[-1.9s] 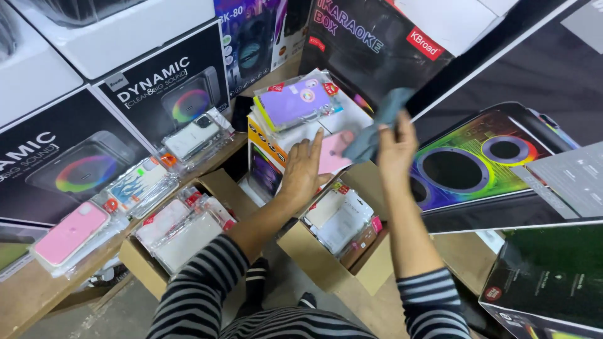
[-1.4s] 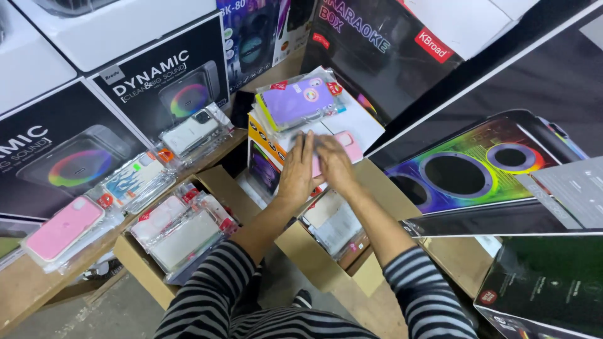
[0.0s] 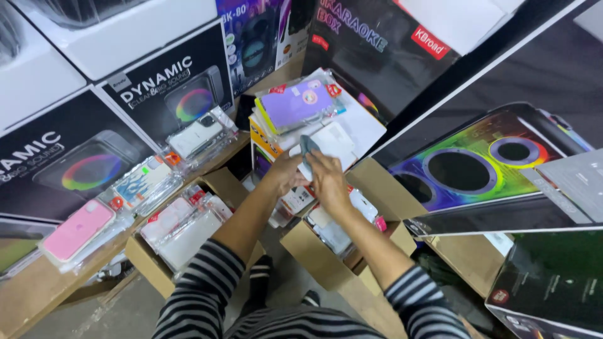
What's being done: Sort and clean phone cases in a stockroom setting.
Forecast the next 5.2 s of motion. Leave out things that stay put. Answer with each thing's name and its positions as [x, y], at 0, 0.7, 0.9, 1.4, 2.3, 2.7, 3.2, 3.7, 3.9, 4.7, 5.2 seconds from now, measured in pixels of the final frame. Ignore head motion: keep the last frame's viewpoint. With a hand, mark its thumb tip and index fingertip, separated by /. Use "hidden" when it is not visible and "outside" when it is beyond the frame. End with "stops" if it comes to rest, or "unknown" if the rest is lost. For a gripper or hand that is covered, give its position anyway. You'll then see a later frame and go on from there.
grey-blue cleaning cloth: [309, 148] [358, 122] [358, 122] [358, 122] [358, 122] [359, 112] [398, 120] [333, 157] [319, 154] [354, 142] [388, 171]
pink phone case: [325, 149] [330, 152] [356, 181] [370, 237] [357, 254] stops
purple phone case in plastic sleeve: [297, 103] [297, 103] [297, 103] [297, 103] [297, 103] [304, 105] [335, 133] [337, 154] [337, 155] [328, 156] [345, 151]
left hand: [306, 153]/[296, 149] [314, 175]/[315, 158] [337, 205]/[348, 191] [347, 245]/[348, 235] [349, 181]/[357, 171] [294, 134]/[285, 89] [316, 158]/[316, 109] [323, 181]/[307, 137] [324, 183]/[308, 138] [326, 178]/[320, 157] [333, 168]/[328, 158]
right hand: [314, 170]/[306, 156] [381, 128]/[374, 128] [379, 165]/[382, 157] [389, 230]/[391, 227] [387, 174]/[383, 163] [347, 131]/[357, 114] [403, 132]/[411, 111] [317, 166]/[314, 161] [314, 164]/[306, 156] [349, 153]/[353, 143] [394, 168]/[390, 164]

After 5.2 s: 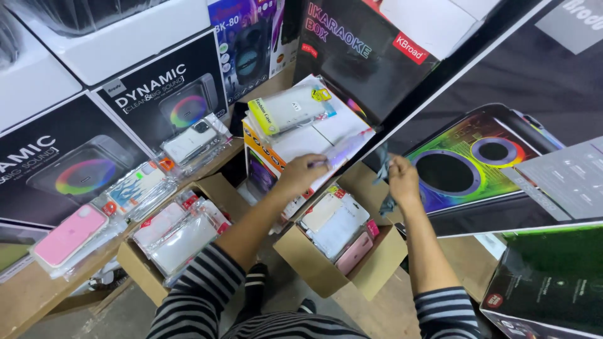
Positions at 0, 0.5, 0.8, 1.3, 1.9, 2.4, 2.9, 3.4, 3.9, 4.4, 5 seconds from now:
grey-blue cleaning cloth: [384, 171] [335, 147] [321, 150] [347, 134] [349, 129] [349, 129] [349, 129] [344, 123] [392, 112] [311, 153] [308, 146]
purple phone case in plastic sleeve: [343, 152] [315, 154] [315, 157] [318, 161] [358, 194] [350, 233] [337, 231] stops
clear phone case in yellow-labelled sleeve: [289, 108] [289, 108] [289, 108] [289, 108] [289, 108] [289, 108] [289, 108] [298, 107] [326, 141] [322, 143] [316, 152]
left hand: [332, 168]/[326, 159] [302, 163]/[292, 160] [301, 165]/[292, 161] [302, 172]/[295, 167] [349, 230]/[356, 210] [323, 240]/[323, 227] [336, 202]/[346, 192] [286, 132]/[279, 90] [317, 167]/[313, 118] [306, 168]/[299, 130] [315, 176]/[300, 133]
right hand: [391, 168]/[386, 164] [321, 161]/[315, 146] [318, 156]/[306, 149] [350, 128]/[341, 125] [375, 181]/[380, 170] [366, 226]/[370, 224] [379, 181]/[379, 171] [334, 137]/[340, 126] [399, 105]/[413, 91] [300, 169]/[293, 154] [314, 145]/[302, 140]

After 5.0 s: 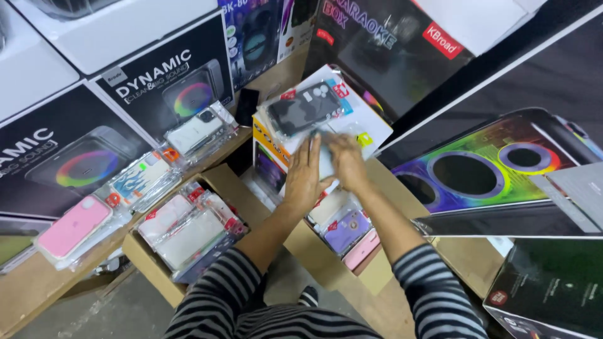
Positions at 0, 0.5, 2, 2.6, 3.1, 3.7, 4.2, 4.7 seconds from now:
grey-blue cleaning cloth: [325, 149] [363, 139] [348, 130] [372, 116] [372, 116] [372, 116] [363, 101] [423, 111]
clear phone case in yellow-labelled sleeve: [334, 157] [337, 158] [319, 153] [357, 168] [366, 231] [347, 222] stops
black phone case in plastic sleeve: [303, 107] [303, 107] [303, 107] [303, 107] [303, 107] [303, 107] [310, 102] [346, 126]
left hand: [331, 180]/[318, 136] [334, 180]/[328, 157] [305, 160]/[298, 154] [320, 207]/[333, 189] [341, 240]/[329, 223] [333, 227]/[343, 215] [296, 132]/[288, 80] [322, 160]/[323, 102]
right hand: [332, 148]/[319, 141] [374, 155]/[364, 145] [357, 133]/[346, 133] [412, 146]/[391, 145] [385, 222]/[386, 221] [394, 200]/[396, 191] [355, 120]/[365, 104] [421, 118]/[442, 100]

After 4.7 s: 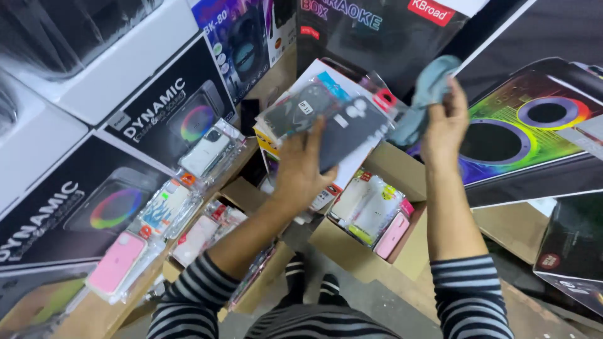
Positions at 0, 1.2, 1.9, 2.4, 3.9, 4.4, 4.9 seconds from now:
grey-blue cleaning cloth: [426, 96] [339, 154] [385, 146] [384, 136] [356, 113] stops
black phone case in plastic sleeve: [351, 131] [349, 152] [348, 152] [346, 150] [375, 183] [401, 223] [393, 229]
left hand: [335, 168]/[322, 115] [346, 184]/[331, 150] [343, 179]/[338, 160] [302, 139]/[323, 160] [353, 217]/[367, 209] [384, 241]/[383, 224] [370, 246]/[369, 229]
right hand: [427, 101]/[444, 78] [357, 165]/[341, 156] [400, 150]/[386, 146] [407, 149]/[393, 136] [397, 163]/[393, 157] [421, 215]/[422, 211] [414, 227]/[418, 218]

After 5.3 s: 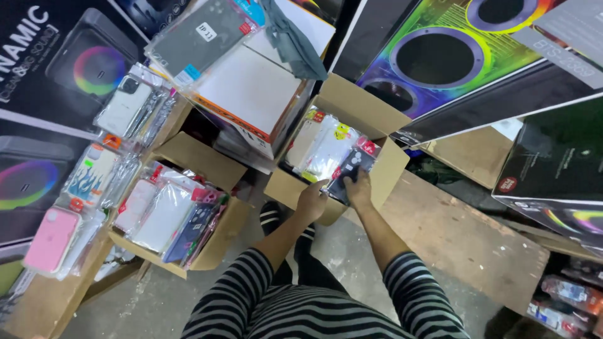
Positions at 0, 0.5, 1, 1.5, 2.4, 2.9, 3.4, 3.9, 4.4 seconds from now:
grey-blue cleaning cloth: [294, 42] [294, 42] [289, 42] [321, 16] [268, 86] [298, 77] [328, 54] [282, 58] [251, 85]
black phone case in plastic sleeve: [350, 175] [348, 172] [337, 187] stops
dark grey phone case in blue-topped sleeve: [200, 37] [200, 37] [210, 48] [215, 38] [259, 95] [258, 100] [270, 97] [251, 97] [252, 107]
left hand: [326, 196]/[329, 181] [330, 189]/[336, 173] [230, 85]/[193, 36] [220, 75]/[189, 21] [271, 129]/[228, 83] [273, 128]/[250, 91] [273, 128]/[264, 105] [218, 90]/[234, 103] [240, 118]/[233, 104]
right hand: [345, 178]/[360, 168] [351, 174]/[352, 166] [290, 62]/[295, 31] [330, 37]/[326, 7] [260, 80]/[257, 84] [282, 89]/[272, 84] [341, 64]/[328, 58] [303, 68]/[292, 59] [254, 99]/[241, 95]

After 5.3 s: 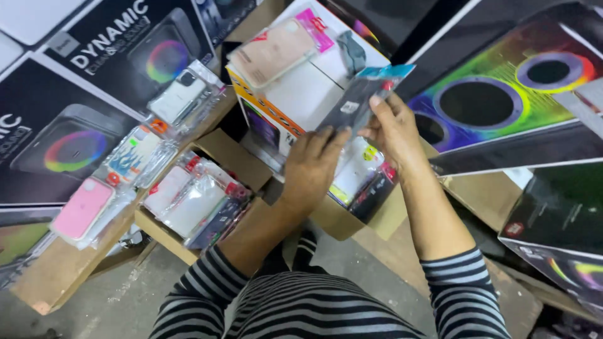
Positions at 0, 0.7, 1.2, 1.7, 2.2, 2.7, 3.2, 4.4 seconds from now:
grey-blue cleaning cloth: [351, 52] [351, 52] [351, 52] [349, 59] [341, 56] [306, 94] [345, 68] [298, 102]
dark grey phone case in blue-topped sleeve: [358, 104] [358, 179] [354, 184] stops
pale peach phone case in plastic sleeve: [274, 53] [274, 53] [274, 53] [288, 59] [325, 92] [331, 96] [324, 104] [326, 102]
left hand: [339, 145]/[349, 128] [338, 191]/[338, 173] [332, 146]/[338, 139] [279, 93]/[259, 45] [323, 126]/[308, 70] [319, 133]/[297, 84] [324, 139]/[318, 110] [290, 116]/[283, 105]
right hand: [375, 99]/[370, 93] [375, 180]/[376, 174] [381, 131]/[379, 119] [350, 82]/[348, 60] [356, 81]/[350, 65] [313, 114]/[303, 105] [354, 93]/[343, 76] [307, 127]/[295, 110]

